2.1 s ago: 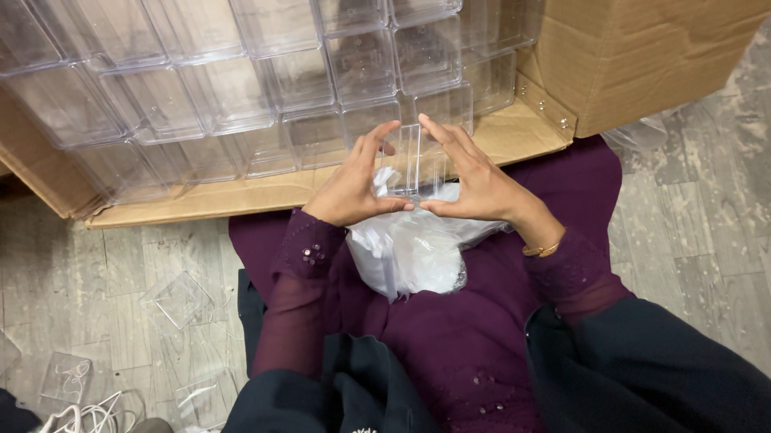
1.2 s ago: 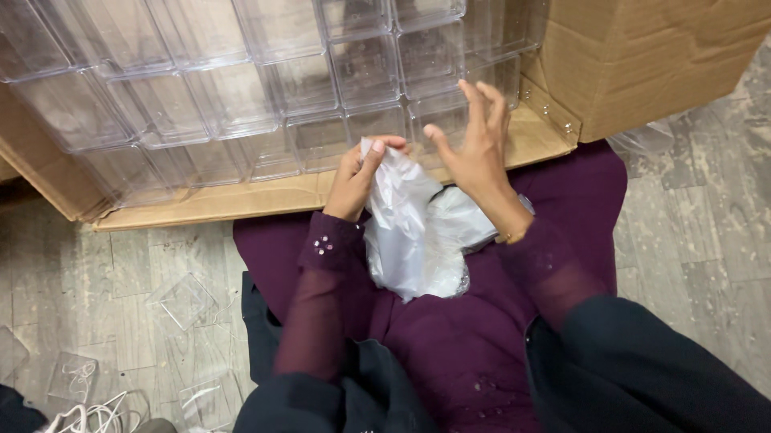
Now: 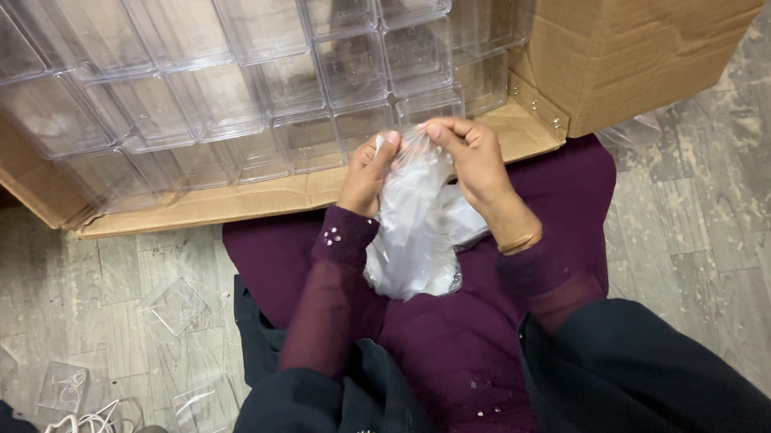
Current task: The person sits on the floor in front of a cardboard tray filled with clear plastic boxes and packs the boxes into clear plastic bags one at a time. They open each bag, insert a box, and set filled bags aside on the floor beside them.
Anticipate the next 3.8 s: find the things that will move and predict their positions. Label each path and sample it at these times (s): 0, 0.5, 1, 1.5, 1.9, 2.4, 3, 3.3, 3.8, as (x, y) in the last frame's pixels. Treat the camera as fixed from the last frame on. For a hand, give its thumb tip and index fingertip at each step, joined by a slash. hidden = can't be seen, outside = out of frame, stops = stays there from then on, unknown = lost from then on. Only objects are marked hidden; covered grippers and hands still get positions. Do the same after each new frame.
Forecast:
bunch of clear plastic bags: (400, 231) (394, 225) (398, 251) (388, 235) (404, 216) (406, 213) (411, 226) (417, 237) (399, 229)
clear plastic box: (422, 156) (422, 156) (436, 186) (446, 233) (675, 163) (644, 122) hidden hidden hidden
clear plastic bag: (418, 166) (433, 158) (438, 183) (438, 213) (676, 157) (643, 120) (625, 133) hidden hidden
clear plastic bag: hidden hidden hidden hidden hidden hidden (424, 175) (430, 182) (452, 161)
left hand: (396, 132)/(403, 144) (394, 112)/(383, 109) (393, 155)/(393, 154) (425, 113)/(418, 111) (393, 131)/(398, 122) (395, 139)/(401, 131) (417, 133)/(416, 131) (408, 125)/(414, 142) (406, 122)/(398, 116)
right hand: (432, 133)/(424, 134) (467, 90)/(463, 85) (463, 145)/(459, 142) (460, 169)/(432, 168) (734, 165)/(709, 162) (677, 97)/(669, 86) (435, 143)/(434, 138) (452, 134)/(446, 141) (472, 89)/(457, 71)

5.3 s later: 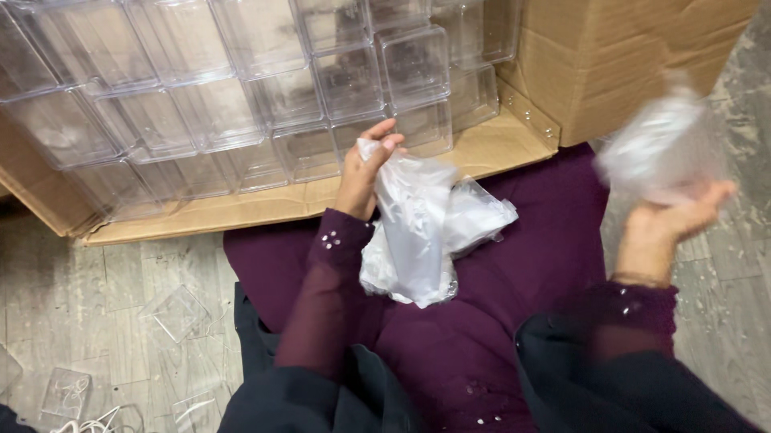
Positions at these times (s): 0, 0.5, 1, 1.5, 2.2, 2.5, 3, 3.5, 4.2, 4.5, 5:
bunch of clear plastic bags: (412, 226) (407, 228) (415, 233) (411, 231) (405, 231) (404, 245) (380, 179) (387, 198) (373, 233) (401, 216) (406, 216)
clear plastic box: (663, 150) (641, 132) (620, 149) (620, 149) (620, 149) (620, 149) (620, 149) (620, 149) (620, 149) hidden hidden
clear plastic box: (414, 67) (414, 67) (414, 67) (414, 67) (414, 67) (414, 67) (424, 87) (421, 119) (417, 230) (637, 114) (649, 132)
clear plastic bag: (663, 144) (641, 130) (623, 153) (623, 153) (623, 153) (623, 153) (623, 153) (623, 153) (623, 153) hidden hidden
clear plastic bag: hidden hidden (418, 187) (415, 186) (406, 182) (407, 193) (434, 110) (423, 127) (416, 206) (637, 108) (651, 130)
left hand: (390, 146)/(391, 124) (389, 153)/(395, 144) (408, 139)/(407, 138) (403, 146)/(402, 130) (389, 135)/(402, 134) (374, 128)/(385, 146) (382, 61)/(385, 35) (382, 86)/(380, 78) (433, 104)/(425, 107) (420, 128)/(415, 107) (420, 129)/(431, 128)
right hand: (730, 184)/(693, 163) (675, 105)/(666, 97) (422, 151)/(422, 141) (425, 147)/(424, 145) (414, 150)/(414, 147) (430, 133)/(428, 143) (462, 41)/(443, 23) (453, 74)/(449, 66) (444, 173)/(417, 169) (688, 150)/(669, 118) (660, 108)/(659, 106)

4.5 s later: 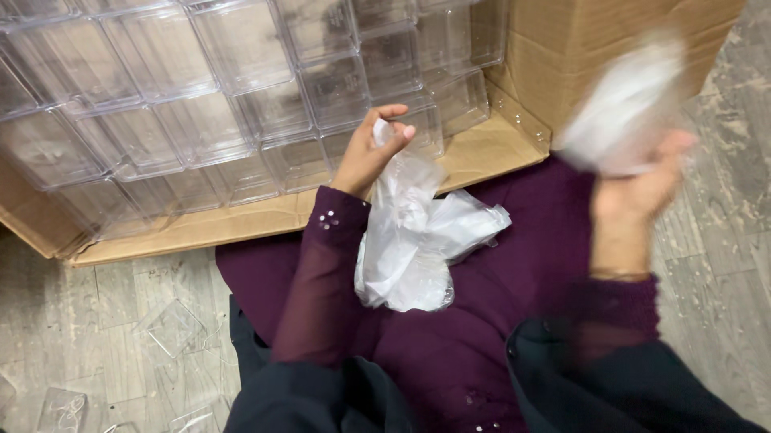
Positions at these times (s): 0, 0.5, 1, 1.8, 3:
bunch of clear plastic bags: (395, 223) (400, 222) (397, 224) (403, 253) (396, 273)
clear plastic box: (626, 114) (639, 130) (635, 142) stops
clear plastic box: (412, 126) (412, 126) (412, 126) (412, 126) (445, 274)
clear plastic bag: (626, 108) (641, 128) (638, 142) stops
clear plastic bag: hidden hidden (421, 181) (428, 198) (443, 242)
left hand: (411, 134)/(406, 113) (411, 135)/(422, 133) (416, 128)/(429, 132) (385, 131)/(378, 148) (451, 143)/(444, 145)
right hand: (678, 148)/(659, 116) (650, 105)/(649, 103) (437, 159)/(439, 137) (490, 134)/(483, 146) (473, 204)/(450, 201)

